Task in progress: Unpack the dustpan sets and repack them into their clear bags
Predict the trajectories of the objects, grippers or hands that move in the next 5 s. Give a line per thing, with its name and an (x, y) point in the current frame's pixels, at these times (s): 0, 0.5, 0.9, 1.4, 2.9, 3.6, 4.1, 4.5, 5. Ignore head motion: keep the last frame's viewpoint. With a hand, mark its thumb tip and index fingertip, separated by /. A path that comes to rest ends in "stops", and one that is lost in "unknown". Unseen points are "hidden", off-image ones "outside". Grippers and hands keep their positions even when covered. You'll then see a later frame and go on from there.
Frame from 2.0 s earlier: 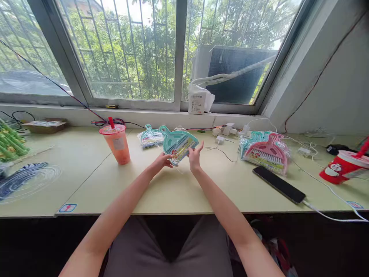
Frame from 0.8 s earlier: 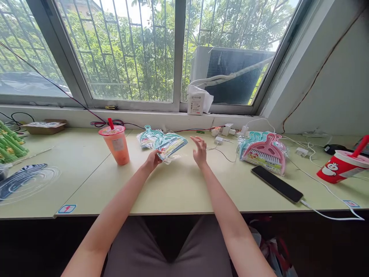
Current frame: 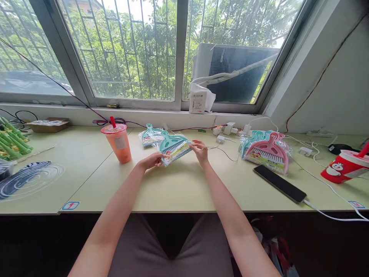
bagged teal dustpan set: (175, 148) (175, 150) (176, 152) (180, 147) (177, 147) (175, 147) (177, 147) (175, 148) (168, 143)
right hand: (190, 145)/(189, 146) (189, 148)/(188, 142) (188, 153)/(186, 149) (192, 150)/(191, 146) (181, 153)/(186, 145) (180, 152)/(184, 145) (179, 152)/(189, 142) (180, 153)/(185, 144) (179, 148)/(176, 147)

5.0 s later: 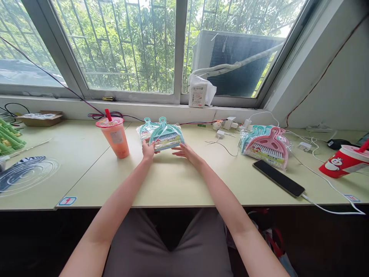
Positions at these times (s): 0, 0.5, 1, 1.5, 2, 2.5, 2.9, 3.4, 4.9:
bagged teal dustpan set: (167, 138) (177, 138) (200, 132) (211, 141) (210, 144) stops
teal dustpan: (148, 129) (148, 129) (148, 129) (148, 129) (148, 129) (148, 129) (148, 129) (152, 131) (173, 144)
small teal brush: (151, 131) (151, 131) (151, 131) (151, 131) (151, 131) (151, 131) (151, 131) (153, 133) (174, 145)
colorful paper label card: (153, 135) (153, 135) (153, 135) (153, 135) (153, 135) (153, 135) (153, 135) (154, 136) (177, 146)
clear plastic bag: (144, 131) (144, 131) (144, 131) (144, 131) (144, 131) (144, 131) (144, 131) (150, 133) (172, 145)
left hand: (156, 141)/(152, 138) (161, 139)/(161, 139) (157, 138)/(162, 140) (153, 144)/(152, 138) (151, 147)/(147, 141) (152, 147)/(149, 139) (149, 146)/(146, 139) (144, 143)/(143, 140) (168, 145)/(168, 152)
right hand: (178, 143)/(175, 142) (181, 145)/(181, 147) (202, 140)/(201, 142) (212, 145)/(211, 144) unknown

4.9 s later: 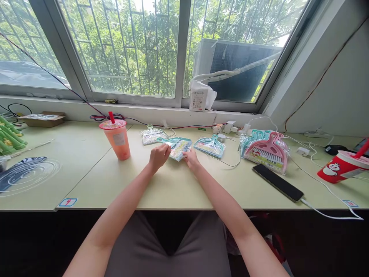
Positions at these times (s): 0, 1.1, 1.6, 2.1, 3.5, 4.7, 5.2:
teal dustpan: (175, 147) (171, 139) (174, 139) (174, 141) (176, 153) (186, 142) (184, 142)
small teal brush: (176, 148) (172, 142) (174, 142) (174, 143) (179, 153) (187, 144) (185, 144)
colorful paper label card: (179, 148) (175, 146) (178, 147) (180, 147) (183, 149) (193, 141) (191, 142)
clear plastic bag: (175, 148) (171, 141) (174, 141) (174, 143) (176, 154) (185, 143) (183, 142)
left hand: (169, 147)/(169, 154) (167, 144)/(162, 141) (168, 144)/(165, 140) (165, 141)/(164, 142) (167, 142)/(165, 142) (172, 151)/(172, 152) (176, 153)/(177, 157)
right hand: (182, 152)/(185, 147) (190, 151)/(187, 143) (186, 145)/(184, 144) (185, 146)/(190, 144) (184, 146)/(185, 142) (196, 141)/(199, 139) (195, 143)/(197, 140)

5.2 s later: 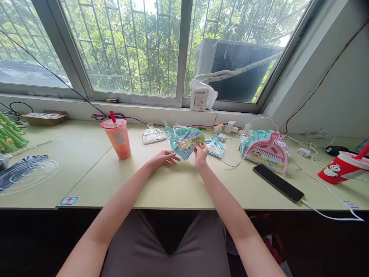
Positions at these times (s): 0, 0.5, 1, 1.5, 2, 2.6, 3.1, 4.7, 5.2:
teal dustpan: (184, 142) (180, 147) (181, 146) (182, 141) (189, 132) (173, 139) (160, 139) (180, 147) (179, 148)
small teal brush: (185, 143) (180, 147) (181, 145) (182, 141) (189, 133) (174, 140) (162, 140) (188, 149) (187, 146)
colorful paper label card: (191, 142) (184, 147) (187, 145) (187, 141) (195, 136) (184, 143) (178, 150) (167, 167) (167, 167)
clear plastic bag: (183, 142) (176, 147) (172, 145) (161, 139) (154, 134) stops
left hand: (176, 152)/(177, 157) (175, 151)/(173, 157) (165, 147)/(166, 149) (154, 142)/(154, 142) (149, 141)/(157, 143) (162, 135)/(174, 139) (151, 136)/(151, 134) (180, 158)/(182, 146) (179, 157)/(181, 143)
right hand: (195, 142)/(197, 140) (180, 149)/(187, 146) (187, 148)/(188, 146) (187, 145)/(188, 142) (193, 140)/(196, 139) (182, 147)/(181, 145) (179, 155)/(176, 153) (175, 148)/(177, 147) (174, 148)/(178, 143)

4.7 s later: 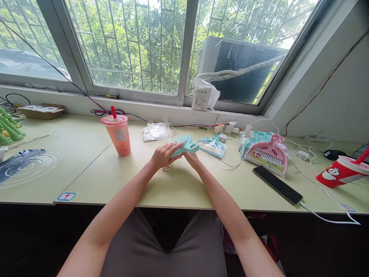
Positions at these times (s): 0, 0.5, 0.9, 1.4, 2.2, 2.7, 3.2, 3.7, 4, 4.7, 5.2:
teal dustpan: (182, 146) (180, 146) (182, 146) (165, 131) (160, 147) (159, 158) (161, 160) (161, 160) (161, 160) (161, 160) (160, 153)
small teal brush: (190, 148) (189, 145) (189, 145) (180, 144) (184, 145) (187, 161) (186, 164) (191, 168) (192, 170) (193, 170) (182, 165)
left hand: (181, 157)/(183, 144) (180, 156)/(182, 142) (179, 154)/(183, 143) (151, 135)/(153, 128) (151, 135)/(156, 138) (160, 145)/(161, 148) (155, 143)/(155, 149) (153, 143)/(154, 148) (153, 144)/(154, 148) (157, 146)/(157, 149) (160, 142)/(156, 142)
right hand: (176, 147)/(179, 146) (176, 146)/(179, 142) (177, 146)/(181, 142) (180, 146)/(183, 140) (194, 133)/(195, 139) (185, 141)/(189, 152) (188, 145)/(187, 154) (190, 147)/(190, 153) (192, 148)/(191, 153) (189, 156)/(187, 157) (182, 153)/(184, 152)

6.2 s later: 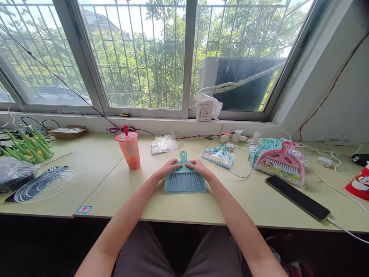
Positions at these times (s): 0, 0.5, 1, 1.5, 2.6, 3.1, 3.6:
teal dustpan: (185, 178) (183, 177) (184, 176) (177, 155) (173, 155) (175, 158) (177, 160)
small teal brush: (184, 175) (183, 175) (184, 174) (176, 157) (173, 157) (175, 159) (176, 161)
colorful paper label card: hidden hidden hidden (179, 178) (184, 172) (184, 169) (181, 172)
left hand: (184, 165)/(178, 166) (183, 163)/(177, 163) (183, 162)/(181, 162) (169, 151)/(170, 152) (171, 156)/(166, 152) (174, 158)/(170, 154) (178, 160)/(174, 157)

